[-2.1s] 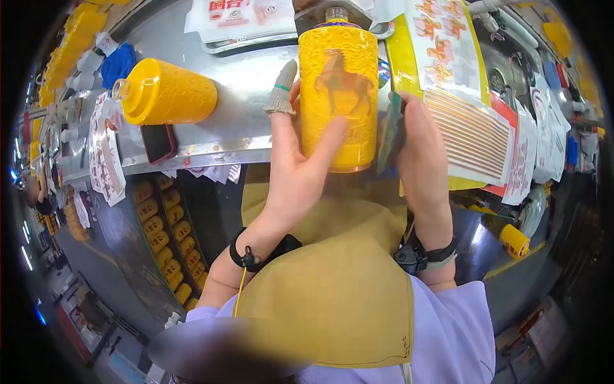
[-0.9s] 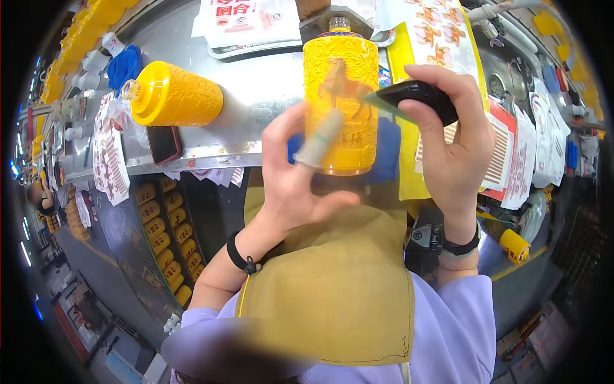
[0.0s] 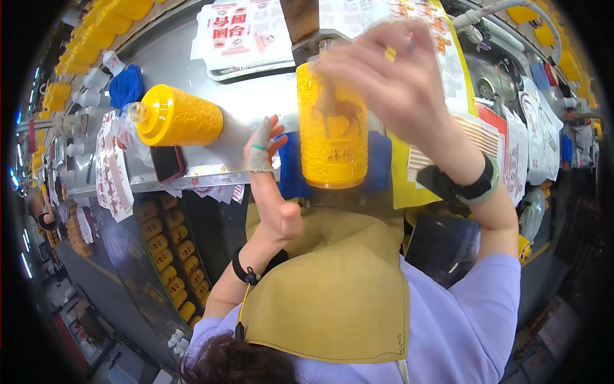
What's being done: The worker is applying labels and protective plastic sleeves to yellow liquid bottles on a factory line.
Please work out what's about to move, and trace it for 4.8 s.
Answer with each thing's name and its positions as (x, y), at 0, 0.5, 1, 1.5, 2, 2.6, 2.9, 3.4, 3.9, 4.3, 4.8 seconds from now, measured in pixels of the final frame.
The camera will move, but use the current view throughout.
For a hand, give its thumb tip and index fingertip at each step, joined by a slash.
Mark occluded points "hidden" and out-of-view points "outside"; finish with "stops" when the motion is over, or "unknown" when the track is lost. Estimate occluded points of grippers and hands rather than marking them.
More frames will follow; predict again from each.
yellow bottle with horse decal: (333, 122) (331, 120) (332, 118) (335, 121) (333, 121) (339, 122) (338, 120) (446, 209) (485, 259) (501, 264) (507, 267)
green and black squeegee: (349, 92) (356, 111) (339, 89) (317, 65) (351, 70) (410, 83) (412, 94) (487, 122) (495, 274) (499, 261) (505, 236)
left hand: (292, 220)/(264, 118) (335, 174)/(287, 120) (339, 176)/(299, 127) (348, 187)/(290, 124) (244, 166)/(270, 108) (250, 124)/(294, 109) (352, 143)/(316, 118) (389, 221)/(386, 133) (375, 124)/(395, 117) (263, 96)/(281, 94) (165, 68)/(127, 96)
right hand: (342, 85)/(333, 68) (373, 132)/(367, 128) (335, 153)/(324, 134) (333, 76)/(321, 56) (350, 70)/(346, 49) (411, 74)/(414, 60) (414, 83)/(417, 73) (472, 132)/(473, 110) (497, 271)/(497, 270) (510, 273)/(510, 274) (527, 270)/(527, 274)

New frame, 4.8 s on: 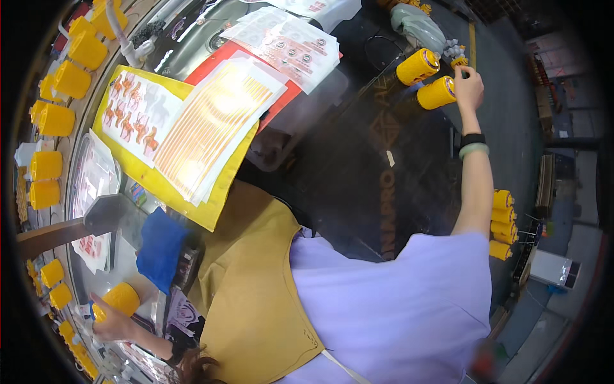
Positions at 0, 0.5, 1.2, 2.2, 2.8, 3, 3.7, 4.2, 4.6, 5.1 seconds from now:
yellow bottle with horse decal: (437, 93) (416, 96) stops
plain yellow embossed bottle: (116, 302) (123, 304) (143, 237) (146, 241) (141, 238) (138, 238) (136, 238) (124, 244) stops
green and black squeegee: (334, 106) (243, 102) hidden hidden (189, 33) (152, 90) (108, 161) (96, 184) (103, 179) (111, 220)
purple patterned decal strip: hidden hidden hidden hidden (160, 34) (133, 94) (106, 178) (98, 213) (102, 207) (104, 226)
left hand: (92, 291)/(97, 318) (111, 297)/(109, 315) (110, 231)/(127, 215) (144, 240)/(124, 239) (141, 237)/(120, 236) (133, 241)/(116, 238) (130, 237)/(114, 233) (124, 234)/(93, 244) (125, 231)/(97, 235) (126, 231)/(93, 243)
right hand: (457, 70)/(464, 71) (217, 101)/(217, 96) (126, 247)/(121, 195) (244, 26)/(244, 21) (159, 42)/(163, 36) (128, 96)/(129, 85) (97, 172)/(89, 141) (96, 196)/(81, 181) (103, 191)/(89, 173) (115, 227)/(105, 218)

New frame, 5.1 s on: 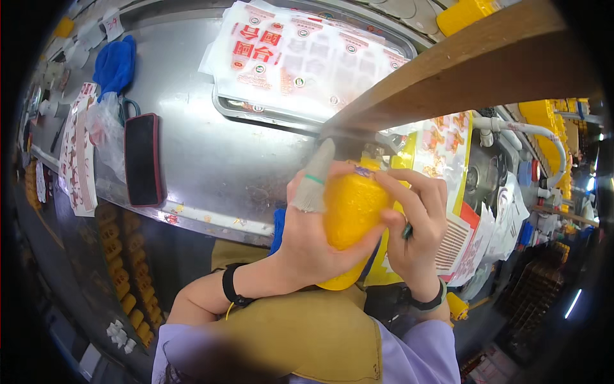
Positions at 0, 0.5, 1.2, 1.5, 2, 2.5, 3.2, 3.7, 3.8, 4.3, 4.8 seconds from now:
green and black squeegee: (407, 231) (409, 235) (414, 232) (428, 230) (417, 230) (412, 229) (413, 229) (413, 226) (413, 227) (412, 223) (426, 229)
left hand: (370, 226)/(329, 144) (374, 226)/(342, 157) (362, 224)/(342, 162) (356, 224)/(334, 158) (356, 229)/(343, 169) (364, 232)/(353, 172) (358, 230)/(351, 171) (366, 233)/(363, 171) (362, 233)/(357, 171) (367, 233)/(362, 174) (345, 225)/(337, 166)
right hand: (374, 207)/(379, 178) (377, 211)/(382, 181) (394, 204)/(390, 184) (410, 199)/(406, 178) (393, 200)/(389, 184) (386, 203)/(385, 182) (388, 200)/(388, 183) (386, 197)/(384, 177) (388, 198)/(385, 181) (384, 194)/(382, 176) (407, 200)/(401, 185)

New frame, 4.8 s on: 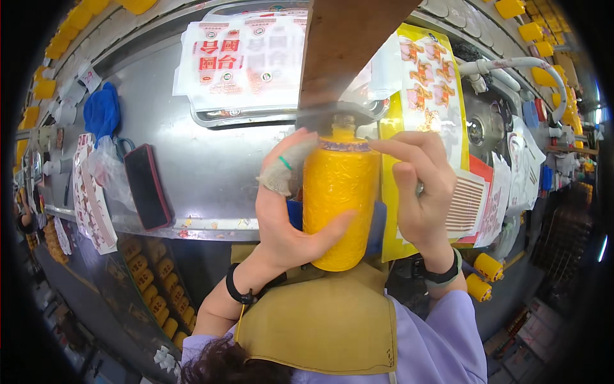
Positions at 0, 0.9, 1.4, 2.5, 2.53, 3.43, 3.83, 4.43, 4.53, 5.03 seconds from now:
green and black squeegee: (419, 189) (406, 194) (410, 193) hidden hidden (411, 214) (366, 256) hidden hidden hidden
left hand: (337, 203)/(309, 146) (348, 204)/(337, 145) (350, 214)/(335, 148) (336, 190)/(327, 147) (335, 190)/(326, 146) (295, 166)/(336, 140) (257, 141)/(324, 143) (247, 132)/(308, 126) (256, 144)/(308, 119) (327, 180)/(328, 139)
right hand: (390, 163)/(382, 148) (373, 168)/(365, 146) (380, 170)/(370, 148) (373, 175)/(363, 148) (373, 175)/(363, 148) (376, 227)/(393, 160) (350, 244)/(368, 187) (345, 245)/(371, 187) (336, 259)/(374, 181) (349, 194)/(355, 146)

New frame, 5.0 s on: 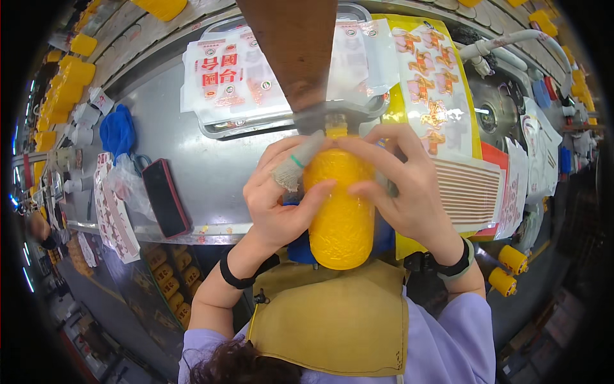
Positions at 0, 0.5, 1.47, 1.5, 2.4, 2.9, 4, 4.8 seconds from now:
green and black squeegee: hidden (409, 189) hidden hidden hidden hidden hidden (415, 231)
purple patterned decal strip: (340, 144) (346, 145) (339, 146) (339, 146) (341, 144) (356, 142) (354, 141) (337, 145)
left hand: (327, 179)/(321, 139) (299, 179)/(310, 139) (348, 201)/(325, 143) (349, 200)/(325, 143) (343, 196)/(314, 141) (318, 193)/(327, 140) (282, 155)/(332, 140) (310, 175)/(294, 127)
right hand: (349, 191)/(349, 143) (358, 208)/(375, 137) (353, 184)/(357, 144) (353, 184)/(356, 144) (357, 184)/(361, 140) (355, 263)/(382, 169) (372, 238)/(380, 184) (358, 255)/(392, 165)

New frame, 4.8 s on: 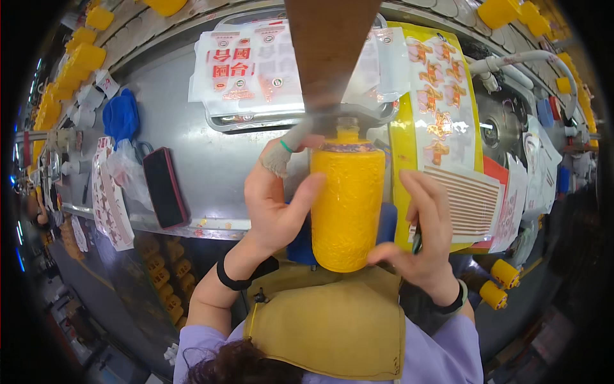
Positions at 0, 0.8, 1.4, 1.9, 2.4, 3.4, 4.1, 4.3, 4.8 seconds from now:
green and black squeegee: (417, 238) (415, 186) (413, 185) (420, 205) (372, 282) hidden hidden (361, 276) (369, 271)
purple patterned decal strip: (347, 148) (348, 152) (349, 151) (358, 149) (367, 149) (366, 144) hidden hidden hidden
left hand: (318, 175)/(306, 127) (343, 186)/(331, 152) (340, 185)/(335, 153) (312, 177)/(335, 149) (292, 151)/(338, 148) (300, 140)/(332, 139) (299, 134)/(329, 131) (301, 136)/(331, 133) (333, 156)/(339, 139)
right hand: (359, 258)/(400, 172) (371, 205)/(360, 154) (370, 205)/(357, 154) (369, 241)/(391, 151) (366, 250)/(374, 197) (373, 243)/(384, 192) (368, 245)/(380, 193) (372, 241)/(376, 197) (360, 255)/(361, 208)

